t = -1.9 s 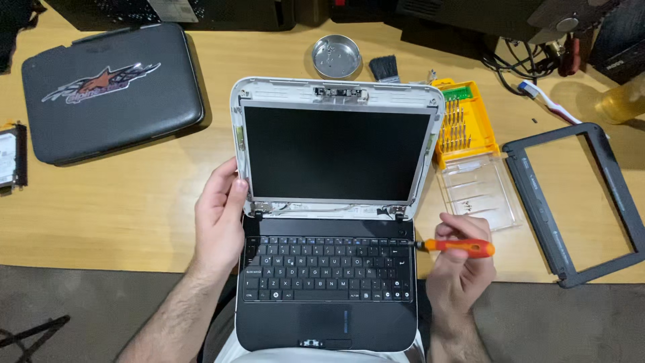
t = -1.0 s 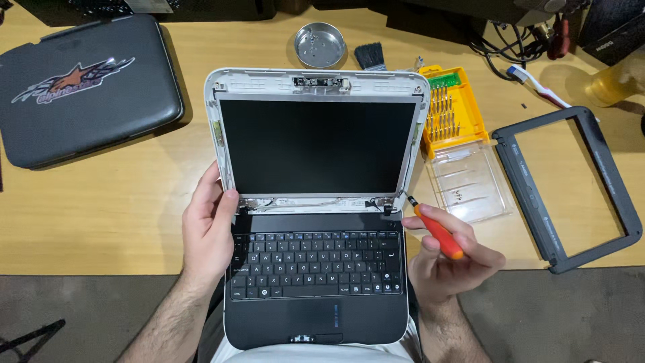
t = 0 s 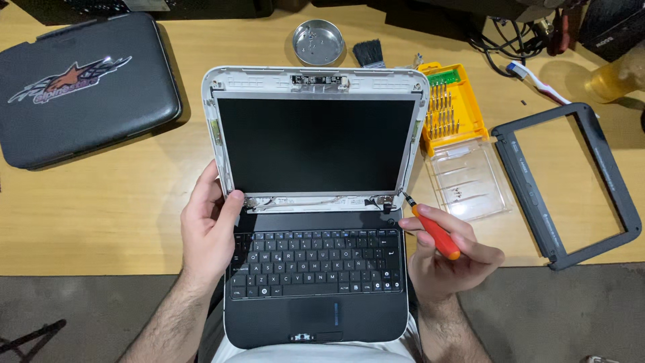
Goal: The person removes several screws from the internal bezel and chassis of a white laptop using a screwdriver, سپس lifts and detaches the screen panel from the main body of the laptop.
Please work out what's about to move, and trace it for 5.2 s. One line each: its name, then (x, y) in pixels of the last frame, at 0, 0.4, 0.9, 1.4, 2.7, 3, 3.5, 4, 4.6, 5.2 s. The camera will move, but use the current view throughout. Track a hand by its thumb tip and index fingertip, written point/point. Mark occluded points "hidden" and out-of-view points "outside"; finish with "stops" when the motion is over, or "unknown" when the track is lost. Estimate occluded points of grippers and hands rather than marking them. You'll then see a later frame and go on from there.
red and orange screwdriver: (432, 228) (430, 227) (424, 226) (423, 227) (430, 222) (430, 223) (436, 220) (435, 221) (441, 215) (447, 215)
left hand: (238, 193)/(223, 157) (237, 193)/(224, 157) (229, 188)/(221, 157) (225, 187)/(221, 158) (224, 187)/(221, 157) (224, 186)/(222, 156) (225, 186)/(223, 156) (224, 186)/(223, 156) (236, 194)/(222, 154) (236, 193)/(222, 153)
right hand: (422, 234)/(457, 243) (419, 233)/(457, 242) (422, 226)/(458, 238) (414, 233)/(439, 235) (451, 252)/(440, 228) (439, 253)/(448, 232) (462, 248)/(447, 227) (449, 256)/(468, 226) (472, 238)/(466, 213) (472, 240)/(477, 213)

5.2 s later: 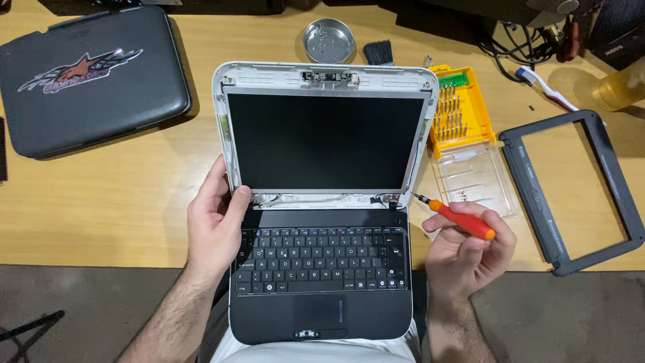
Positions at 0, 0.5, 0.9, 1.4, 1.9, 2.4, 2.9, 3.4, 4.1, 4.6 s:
red and orange screwdriver: (456, 217) (456, 216) (476, 228) (524, 240) (517, 236) (501, 220) (492, 222) (493, 238) (476, 147) (479, 119)
right hand: (480, 242)/(486, 216) (487, 241)/(492, 216) (503, 254)/(513, 230) (546, 264)/(555, 247) (535, 264)/(541, 251) (507, 248)/(516, 237) (504, 249)/(510, 236) (513, 262)/(520, 251) (487, 165)/(522, 144) (486, 126)/(512, 111)

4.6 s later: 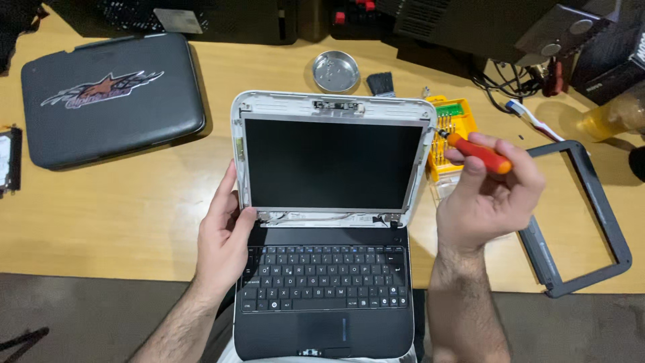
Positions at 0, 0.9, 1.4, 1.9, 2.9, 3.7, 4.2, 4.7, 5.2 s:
red and orange screwdriver: (473, 151) (467, 151) (465, 150) (479, 167) (493, 206) (498, 206) (495, 207) (498, 208) (530, 237)
left hand: (250, 210)/(232, 163) (250, 210)/(232, 164) (251, 208)/(233, 164) (245, 210)/(246, 171) (249, 214)/(251, 179) (255, 214)/(254, 181) (254, 215)/(252, 181) (254, 214)/(252, 180) (250, 216)/(245, 185)
right hand: (479, 158)/(501, 146) (467, 157)/(501, 153) (487, 167)/(496, 139) (490, 189)/(506, 171) (508, 242)/(516, 214) (523, 245)/(532, 210) (518, 246)/(546, 213) (516, 243)/(532, 216) (553, 276)/(561, 249)

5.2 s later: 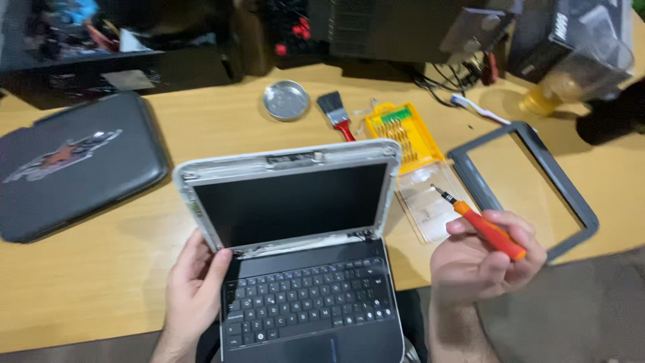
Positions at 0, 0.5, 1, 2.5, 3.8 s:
red and orange screwdriver: (482, 224) (466, 228) (461, 224) (460, 228) (232, 312)
right hand: (506, 257)/(511, 230) (481, 242)/(477, 222) (474, 241)/(469, 220) (473, 242)/(474, 227) (238, 344)/(228, 328)

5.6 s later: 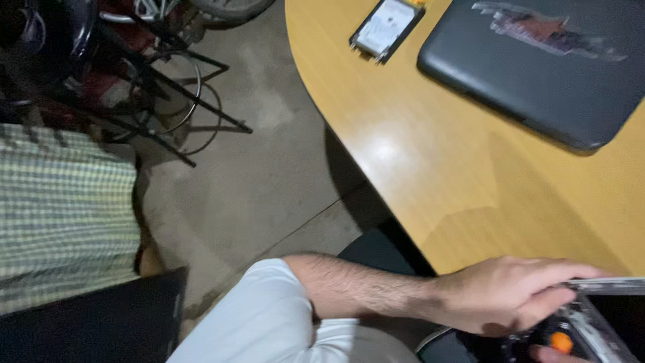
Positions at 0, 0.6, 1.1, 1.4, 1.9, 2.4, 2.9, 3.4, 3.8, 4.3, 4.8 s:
white laptop with black keyboard: (590, 328) outside outside outside outside stops
red and orange screwdriver: hidden (559, 360) (561, 352) (561, 351) (551, 344) (565, 352) (554, 343) (549, 340) (559, 343) (573, 354) (555, 347)

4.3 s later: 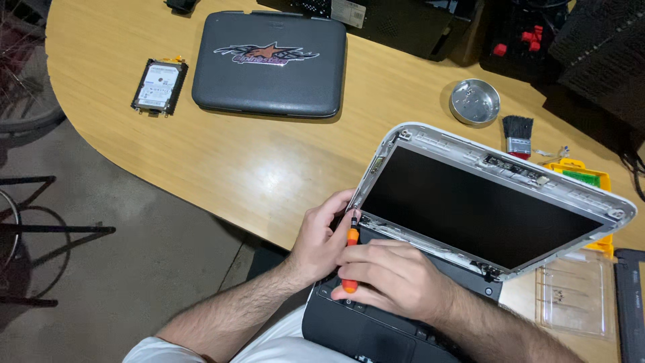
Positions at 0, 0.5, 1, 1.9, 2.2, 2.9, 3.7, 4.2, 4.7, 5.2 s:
white laptop with black keyboard: (434, 246) (435, 247) (435, 247) (436, 247) (435, 247) (433, 258) (406, 245) (408, 247) (420, 249) (443, 252)
red and orange screwdriver: (351, 253) (343, 256) (350, 251) (351, 256) (353, 255) (431, 312) (565, 324) (560, 322) (548, 339) (404, 261)
left hand: (353, 210)/(365, 195) (353, 210)/(365, 196) (356, 210)/(366, 197) (354, 211)/(366, 196) (354, 211)/(366, 197) (359, 213)/(364, 203) (345, 208)/(344, 192) (346, 208)/(347, 192) (358, 213)/(359, 193) (400, 168)/(425, 124)
right hand: (332, 298)/(339, 272) (332, 293)/(332, 274) (335, 294)/(342, 275) (332, 295)/(344, 279) (333, 294)/(345, 280) (397, 361)/(426, 353) (539, 338)/(558, 335) (536, 332)/(554, 335) outside/(552, 361) (396, 313)/(393, 296)

